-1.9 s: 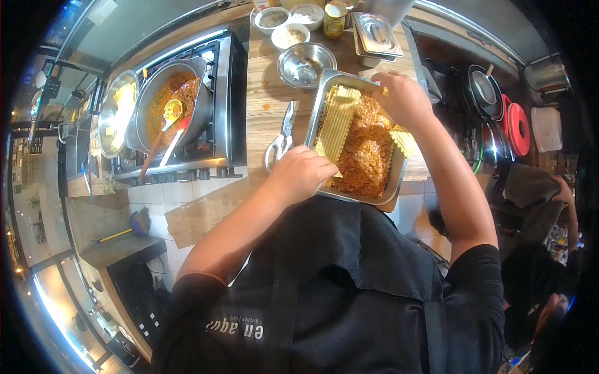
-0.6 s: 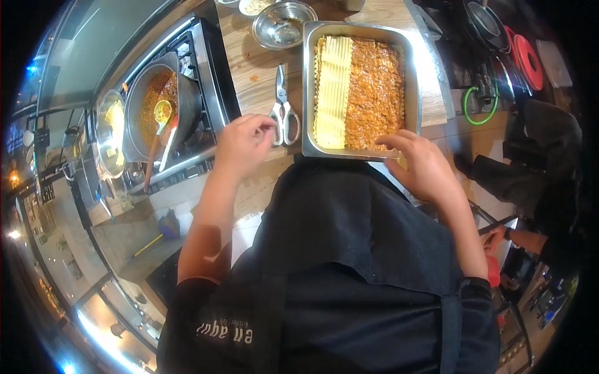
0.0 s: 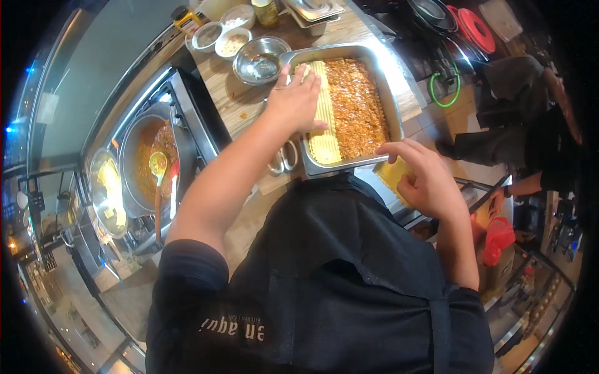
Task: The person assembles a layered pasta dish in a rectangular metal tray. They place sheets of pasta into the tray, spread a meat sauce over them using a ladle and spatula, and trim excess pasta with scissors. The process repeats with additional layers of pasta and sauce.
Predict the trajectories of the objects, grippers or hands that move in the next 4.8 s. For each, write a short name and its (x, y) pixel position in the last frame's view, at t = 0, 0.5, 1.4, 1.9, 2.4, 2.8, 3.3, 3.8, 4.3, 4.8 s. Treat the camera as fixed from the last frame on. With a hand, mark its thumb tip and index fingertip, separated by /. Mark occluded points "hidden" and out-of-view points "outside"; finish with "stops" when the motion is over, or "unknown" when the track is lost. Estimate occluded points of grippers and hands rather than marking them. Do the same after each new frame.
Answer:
ridged lasagna sheet: (393, 175) (410, 179) (444, 48) (361, 123) (374, 60) (348, 101) (341, 102) stops
left hand: (323, 123)/(316, 78) (321, 134)/(309, 78) (436, 78)/(429, 49) (355, 166)/(362, 156) (383, 45)/(378, 21) (347, 140)/(350, 131) (354, 149)/(352, 144) (350, 155)/(347, 151) (352, 156)/(349, 153) (343, 156)/(343, 146)
right hand: (410, 180)/(386, 152) (414, 184)/(403, 157) (384, 75)/(349, 125) (349, 93)/(324, 80) (346, 86)/(337, 108) (341, 67)/(333, 63) (318, 58)/(310, 57) (345, 80)/(343, 69) (346, 83)/(341, 72) (367, 146)/(360, 141)

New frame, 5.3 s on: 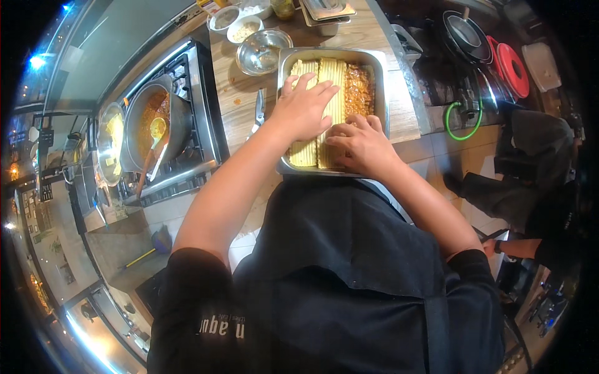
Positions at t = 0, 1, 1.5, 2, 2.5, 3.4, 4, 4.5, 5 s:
ridged lasagna sheet: hidden (124, 142) (120, 138) (103, 128) (69, 141) (311, 115) (360, 112) stops
left hand: (326, 115)/(333, 85) (129, 160)/(125, 162) (123, 156)/(121, 156) (81, 133)/(81, 132) (53, 133)/(62, 121) (262, 150)/(263, 140) (359, 162)/(352, 153) (362, 163)/(354, 160) (346, 170)/(349, 164)
right hand: (341, 160)/(331, 142) (364, 172)/(362, 133) (347, 197)/(346, 160) (331, 196)/(325, 164) (184, 148)/(191, 127) (368, 75)/(358, 58) (351, 54)/(335, 47) (372, 92)/(364, 74) (365, 180)/(360, 160)

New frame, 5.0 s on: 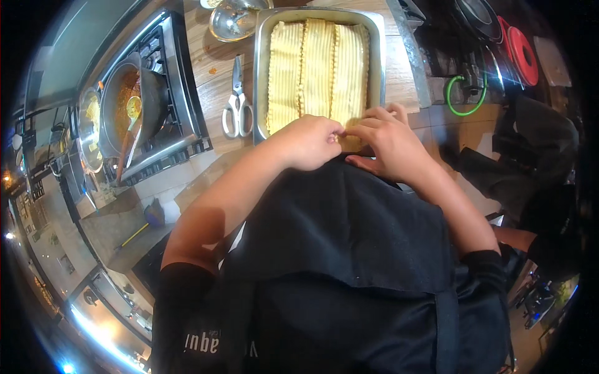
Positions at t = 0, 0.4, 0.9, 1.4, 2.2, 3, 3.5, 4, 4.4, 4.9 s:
white-handled kitchen scissors: (237, 99) (240, 96) (243, 96) (221, 106) (302, 126) (313, 127) (317, 130) (224, 91) (240, 92) (240, 92)
small pasta offcut: hidden hidden hidden hidden (352, 121) (358, 123) (351, 125) (352, 145) (344, 144) (328, 155)
left hand: (335, 142)/(339, 135) (242, 112)/(242, 98) (250, 113)/(237, 93) (223, 117)/(221, 98) (279, 136)/(291, 113) (295, 132)/(300, 119) (299, 136)/(302, 123) (225, 106)/(219, 89) (297, 103)/(294, 62) (322, 109)/(325, 53)
right hand: (355, 155)/(351, 132) (359, 152)/(356, 144) (364, 153)/(363, 149) (349, 145)/(353, 146) (362, 115)/(361, 111) (363, 116)/(361, 112) (360, 118)/(359, 114) (364, 144)/(361, 137) (355, 140)/(350, 133) (340, 150)/(330, 139)

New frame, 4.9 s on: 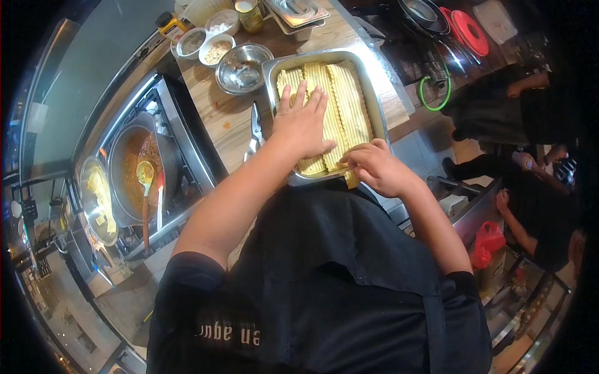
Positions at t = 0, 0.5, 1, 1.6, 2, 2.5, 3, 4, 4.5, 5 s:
wooden-handled ladle: (146, 195) (146, 195) (146, 195) (130, 192) (124, 184) (142, 204) (128, 209) (272, 123) (299, 107) (317, 90)
small pasta offcut: (352, 178) (305, 161) (85, 209) hidden hidden hidden hidden hidden hidden hidden
left hand: (333, 141)/(322, 92) (305, 176)/(304, 160) (83, 208)/(82, 204) (124, 220)/(121, 215) (123, 188)/(120, 182) (123, 213)/(128, 207) (105, 223)/(111, 218) (243, 119)/(251, 115) (280, 104)/(284, 101) (301, 115)/(312, 107)
right hand: (361, 170)/(349, 164) (318, 168)/(312, 149) (268, 185)/(255, 163) (284, 199)/(269, 179) (286, 197)/(272, 179) (278, 197)/(263, 182) (271, 200)/(256, 187) (417, 146)/(421, 139) (354, 219)/(353, 215) (338, 246)/(336, 243)

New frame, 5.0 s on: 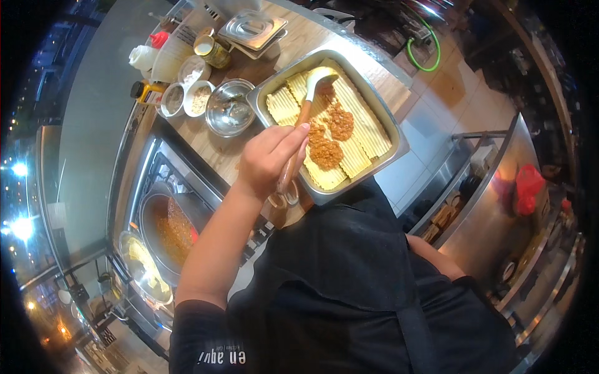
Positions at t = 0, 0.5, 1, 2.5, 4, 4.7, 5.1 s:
wooden-handled ladle: (306, 106) (240, 125) (161, 266) (258, 144) (183, 266) stops
red spatula with white handle: (195, 236) (195, 236) (195, 236) (195, 236) (176, 262) (329, 108) (321, 123)
left hand: (300, 137)/(307, 127) (222, 166)/(216, 152) (160, 276)/(158, 272) (258, 187)/(248, 173) (181, 282)/(177, 276) (331, 130)/(326, 125) (320, 146)/(315, 141)
right hand: (386, 239)/(384, 236) (404, 190)/(399, 188) (401, 174)/(396, 173) (398, 203)/(396, 198) (425, 176)/(419, 173) (432, 150)/(427, 146) (438, 154)/(433, 151)

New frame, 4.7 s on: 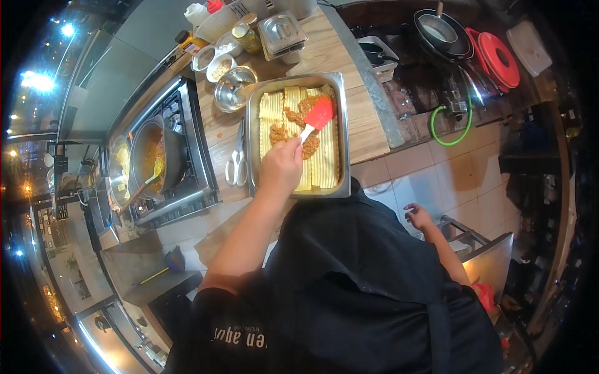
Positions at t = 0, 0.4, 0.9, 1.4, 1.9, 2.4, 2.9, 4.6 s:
red spatula with white handle: (310, 127) (295, 136) (290, 113) (270, 125) (267, 134) (269, 164) (263, 152) (286, 167)
left hand: (299, 146)/(298, 139) (281, 153)/(281, 147) (281, 136)/(280, 130) (267, 148)/(265, 142) (259, 154)/(258, 155) (261, 189)/(260, 182) (256, 171)/(255, 168) (261, 181)/(262, 175)

